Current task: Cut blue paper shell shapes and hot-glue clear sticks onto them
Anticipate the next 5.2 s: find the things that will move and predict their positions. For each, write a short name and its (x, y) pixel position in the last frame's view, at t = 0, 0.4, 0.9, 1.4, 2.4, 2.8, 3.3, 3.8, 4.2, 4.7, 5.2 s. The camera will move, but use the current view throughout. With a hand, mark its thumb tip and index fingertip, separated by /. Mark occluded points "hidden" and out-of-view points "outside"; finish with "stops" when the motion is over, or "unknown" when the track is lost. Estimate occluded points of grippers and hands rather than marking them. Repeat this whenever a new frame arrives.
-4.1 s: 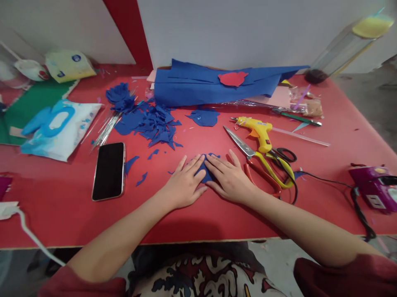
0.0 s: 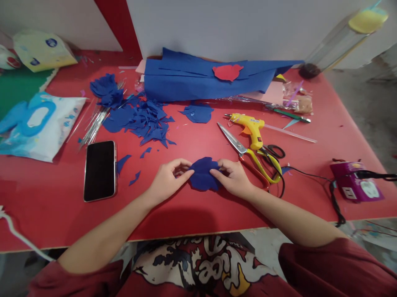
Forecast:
layered blue paper shell with scalloped edge: (205, 174) (204, 178) (205, 182) (203, 187) (192, 175) (196, 167) (198, 161) (191, 158) (201, 145) (217, 131) (219, 130)
left hand: (194, 172)/(192, 170) (196, 177)/(193, 180) (196, 178)/(194, 185) (198, 181)/(199, 185) (187, 168)/(189, 168) (188, 167)/(186, 166) (192, 170)/(191, 169) (186, 159)/(185, 162) (179, 157)/(181, 153) (192, 142)/(195, 137) (198, 130)/(201, 120)
right hand: (209, 170)/(213, 174) (208, 174)/(209, 170) (209, 173)/(209, 175) (206, 176)/(208, 180) (199, 162)/(202, 163) (204, 162)/(205, 162) (201, 166)/(199, 165) (199, 169)/(202, 172) (209, 157)/(210, 167) (221, 147)/(218, 151) (223, 147)/(222, 156)

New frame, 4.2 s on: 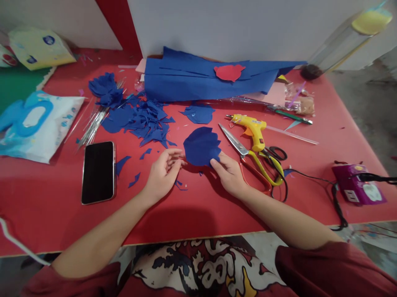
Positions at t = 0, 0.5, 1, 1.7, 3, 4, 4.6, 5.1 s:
layered blue paper shell with scalloped edge: (202, 147) (219, 132) (224, 132) (224, 132) (224, 135) (218, 152) (213, 147) (210, 149)
single blue paper shell cutout: (199, 114) (199, 114) (199, 114) hidden (182, 147) (188, 161) (184, 159) (185, 160)
left hand: (180, 159)/(182, 154) (193, 143)/(196, 138) (199, 131)/(202, 121) unknown
right hand: (211, 159)/(211, 169) (223, 149)/(219, 153) (225, 148)/(223, 158) (226, 148)/(223, 159) (227, 148)/(224, 160) (231, 152)/(232, 164) (197, 178)/(191, 164) (204, 167)/(202, 156)

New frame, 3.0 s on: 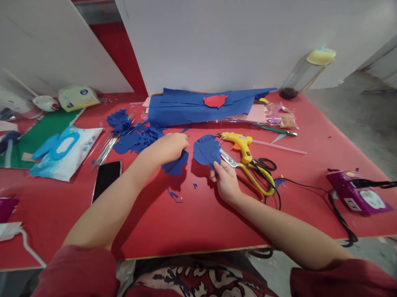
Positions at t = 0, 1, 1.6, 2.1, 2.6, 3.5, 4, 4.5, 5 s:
layered blue paper shell with scalloped edge: (207, 150) (203, 164) (203, 161) (200, 163) (199, 164) stops
single blue paper shell cutout: (176, 163) (182, 174) (179, 173) (181, 174) (179, 173) (171, 171) stops
yellow hot glue gun: (241, 143) (241, 143) (241, 143) (241, 143) (241, 143) (240, 134) (226, 139) (221, 155) (219, 158)
left hand: (177, 146)/(181, 152) (178, 178)/(183, 169) (175, 174)/(177, 162) (169, 168)/(169, 158) (186, 185)/(190, 172) (185, 184)/(189, 171) (183, 181)/(187, 170) stops
right hand: (213, 161)/(213, 172) (216, 164)/(219, 175) (192, 191)/(187, 178) (197, 179)/(196, 170) (197, 179)/(196, 168) (237, 152)/(241, 148) (223, 151)/(217, 149) (214, 169)/(216, 167) (213, 170)/(220, 173)

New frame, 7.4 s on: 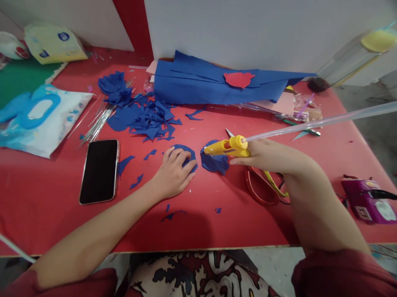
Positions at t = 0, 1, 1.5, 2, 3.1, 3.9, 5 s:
yellow hot glue gun: (231, 148) (233, 154) (233, 156) (233, 158) (232, 147) (253, 116) (256, 132)
left hand: (193, 172)/(195, 163) (192, 171)/(195, 163) (192, 171)/(194, 164) (193, 175)/(199, 165) (194, 175)/(200, 167) (186, 162)/(183, 144) (184, 169)/(177, 147)
right hand: (229, 160)/(235, 159) (233, 167)/(241, 167) unknown

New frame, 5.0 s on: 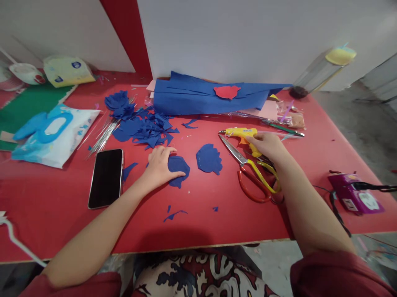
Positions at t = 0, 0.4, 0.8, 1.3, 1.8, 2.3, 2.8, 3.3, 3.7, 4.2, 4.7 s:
single blue paper shell cutout: (177, 170) (178, 170) (182, 167) (184, 168) (186, 165) stops
left hand: (183, 173)/(176, 153) (183, 169)/(180, 151) (182, 160)/(178, 156) (184, 155)/(188, 156) (184, 153)/(190, 154) (185, 154)/(191, 157) (185, 154)/(191, 156) (185, 155)/(191, 156) (188, 162)/(194, 160) (189, 163)/(196, 160) (190, 165)/(196, 161)
right hand: (246, 139)/(250, 146) (237, 144)/(238, 140) (210, 169)/(204, 159) stops

